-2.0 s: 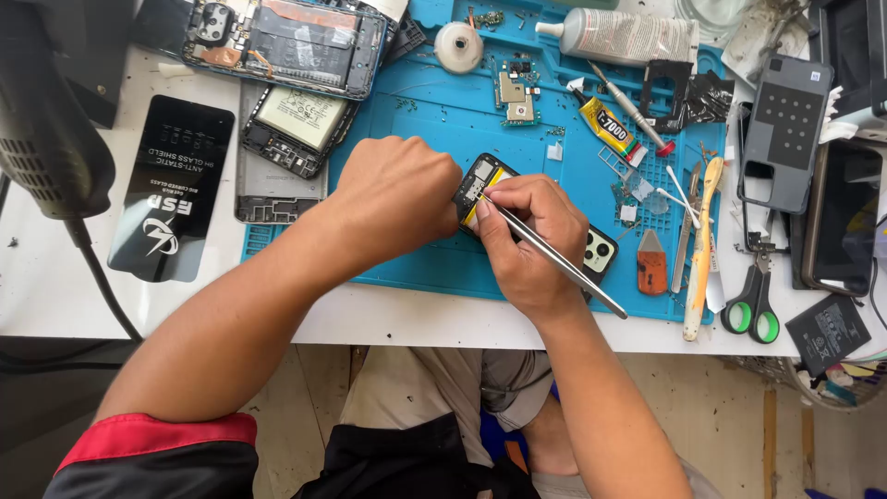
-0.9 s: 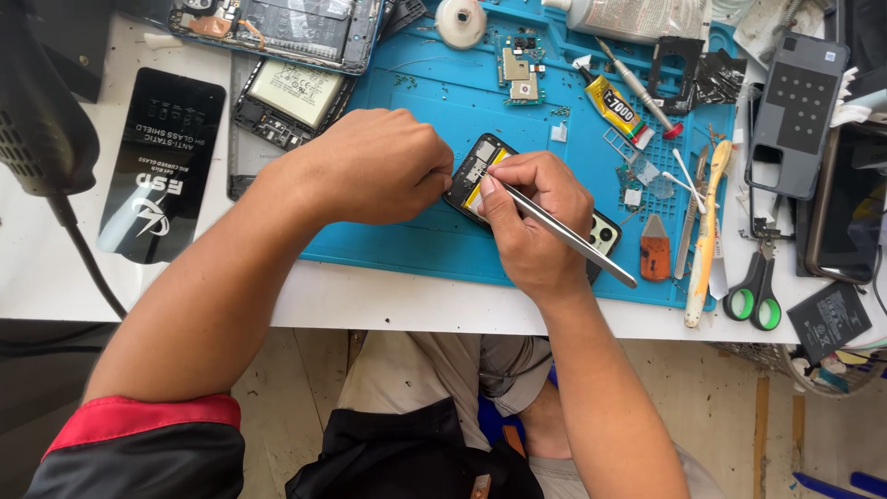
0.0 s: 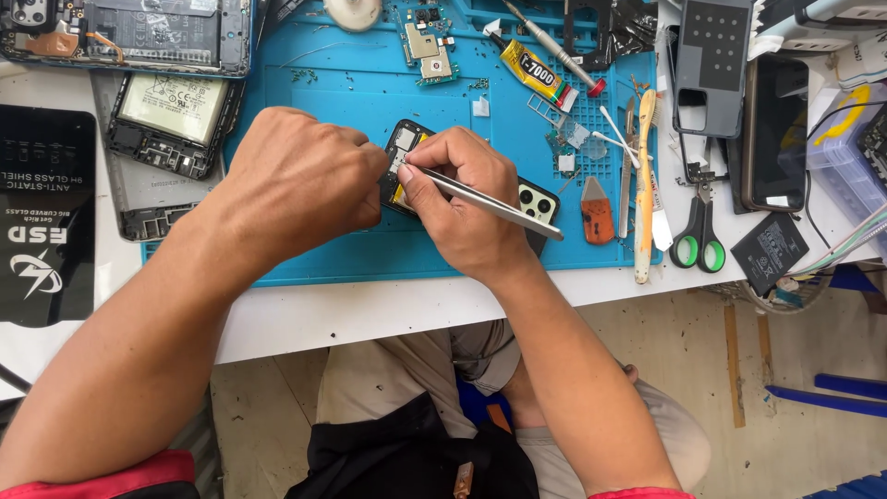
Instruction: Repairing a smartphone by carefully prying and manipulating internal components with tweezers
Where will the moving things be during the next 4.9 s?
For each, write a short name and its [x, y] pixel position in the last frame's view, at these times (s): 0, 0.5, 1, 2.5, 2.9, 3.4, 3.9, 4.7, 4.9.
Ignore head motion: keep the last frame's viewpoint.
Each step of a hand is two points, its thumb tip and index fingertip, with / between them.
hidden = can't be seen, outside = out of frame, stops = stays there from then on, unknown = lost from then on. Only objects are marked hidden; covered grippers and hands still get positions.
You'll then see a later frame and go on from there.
metal tweezers: [484, 201] [494, 199] [494, 199] [499, 198] [499, 201] [499, 201] [490, 212] [632, 289] [650, 310]
opened black smartphone with exposed battery: [470, 184] [470, 184] [470, 184] [470, 184] [470, 184] [470, 184] [470, 184] [466, 208] [470, 212]
left hand: [368, 166]/[331, 196] [354, 173]/[348, 180] [342, 147]/[346, 152] [363, 185]/[349, 204] [354, 185]/[354, 208] [365, 183]/[356, 181] [321, 167]/[348, 162] [406, 252]/[418, 150] [422, 263]/[399, 175]
right hand: [408, 160]/[412, 166] [403, 170]/[410, 170] [403, 169]/[412, 171] [408, 166]/[416, 168] [410, 167]/[417, 166] [410, 166]/[416, 165] [416, 179]/[416, 164] [597, 231]/[634, 218] [619, 252]/[657, 245]

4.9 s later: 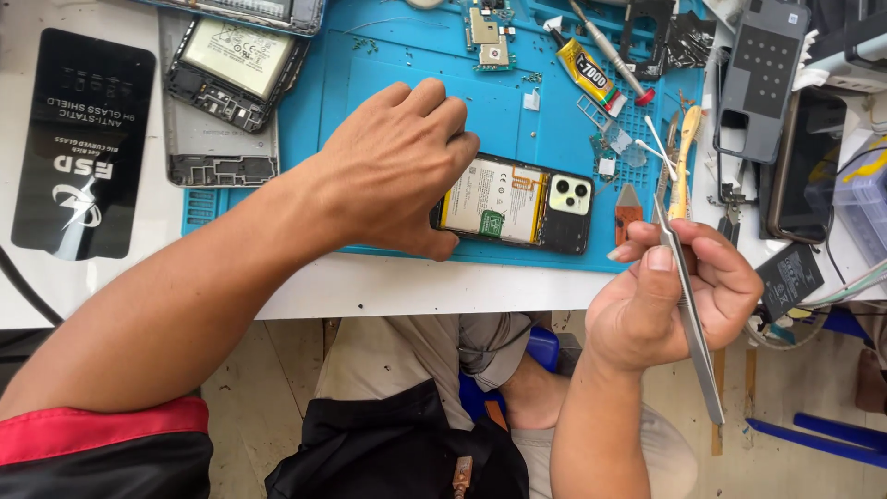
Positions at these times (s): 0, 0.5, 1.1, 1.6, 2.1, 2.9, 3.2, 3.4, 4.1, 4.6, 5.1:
metal tweezers: [690, 313] [626, 318] [515, 322] [495, 331] [475, 332] [490, 315] [505, 326] [504, 326] [473, 333] [525, 322] [505, 326]
left hand: [457, 247]/[446, 156] [485, 259]/[449, 178] [428, 222]/[472, 163] [430, 224]/[466, 173] [429, 226]/[464, 176] [430, 223]/[462, 170] [429, 226]/[464, 174] [432, 224]/[467, 170] [432, 227]/[462, 173] [432, 225]/[466, 168] [431, 224]/[467, 166]
right hand: [666, 253]/[703, 251] [589, 269]/[613, 261] [468, 281]/[486, 297] [456, 282]/[471, 301] [448, 280]/[458, 298] [454, 262]/[468, 278] [462, 275]/[477, 293] [460, 278]/[476, 295] [445, 263]/[455, 290] [472, 278]/[489, 274] [464, 291]/[471, 279]

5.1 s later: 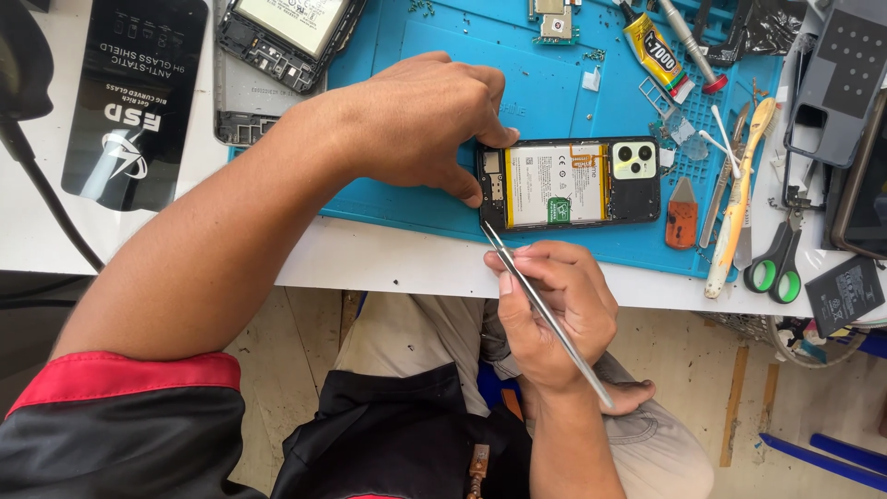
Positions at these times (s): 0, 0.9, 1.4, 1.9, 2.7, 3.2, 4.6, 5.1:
metal tweezers: [549, 316] [537, 314] [512, 307] [542, 309] [543, 309] [531, 299] [540, 303] [544, 291]
right hand: [508, 276]/[516, 265] [504, 268]/[522, 288] [489, 252]/[502, 278] [507, 265]/[526, 284] [507, 263]/[525, 282] [498, 250]/[513, 271] [506, 255]/[521, 275] [509, 243]/[521, 255]

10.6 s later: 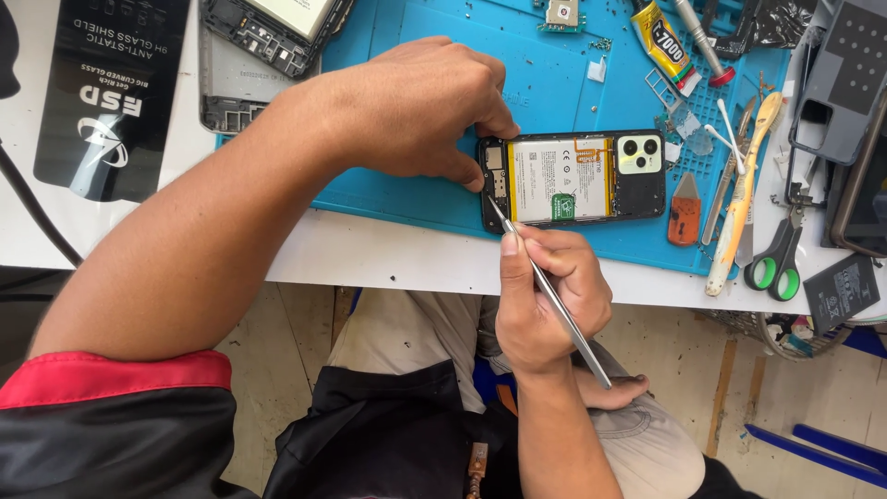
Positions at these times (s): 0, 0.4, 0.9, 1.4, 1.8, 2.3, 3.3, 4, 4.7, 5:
left hand: [470, 187]/[510, 147] [471, 188]/[515, 148] [472, 188]/[508, 149] [486, 190]/[485, 194] [490, 155]/[483, 168] [478, 159]/[492, 113] [473, 156]/[487, 144] [471, 152]/[483, 148] stops

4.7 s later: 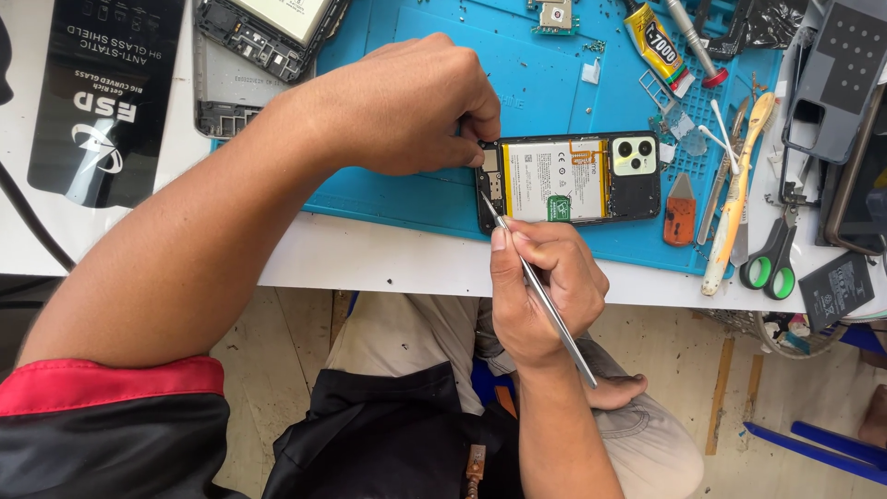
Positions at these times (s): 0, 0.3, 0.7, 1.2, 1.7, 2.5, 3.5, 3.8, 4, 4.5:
metal tweezers: [539, 291] [542, 287] [535, 286] [558, 283] [529, 284] [531, 287] [519, 281] [547, 275] [547, 278] [553, 281]
right hand: [503, 232]/[516, 256] [499, 226]/[515, 250] [495, 223]/[510, 244] [512, 226]/[526, 242] [494, 218]/[506, 242] [492, 219]/[502, 242] [484, 209]/[495, 232] [502, 212]/[512, 232] [493, 217]/[507, 237] [494, 218]/[510, 237]

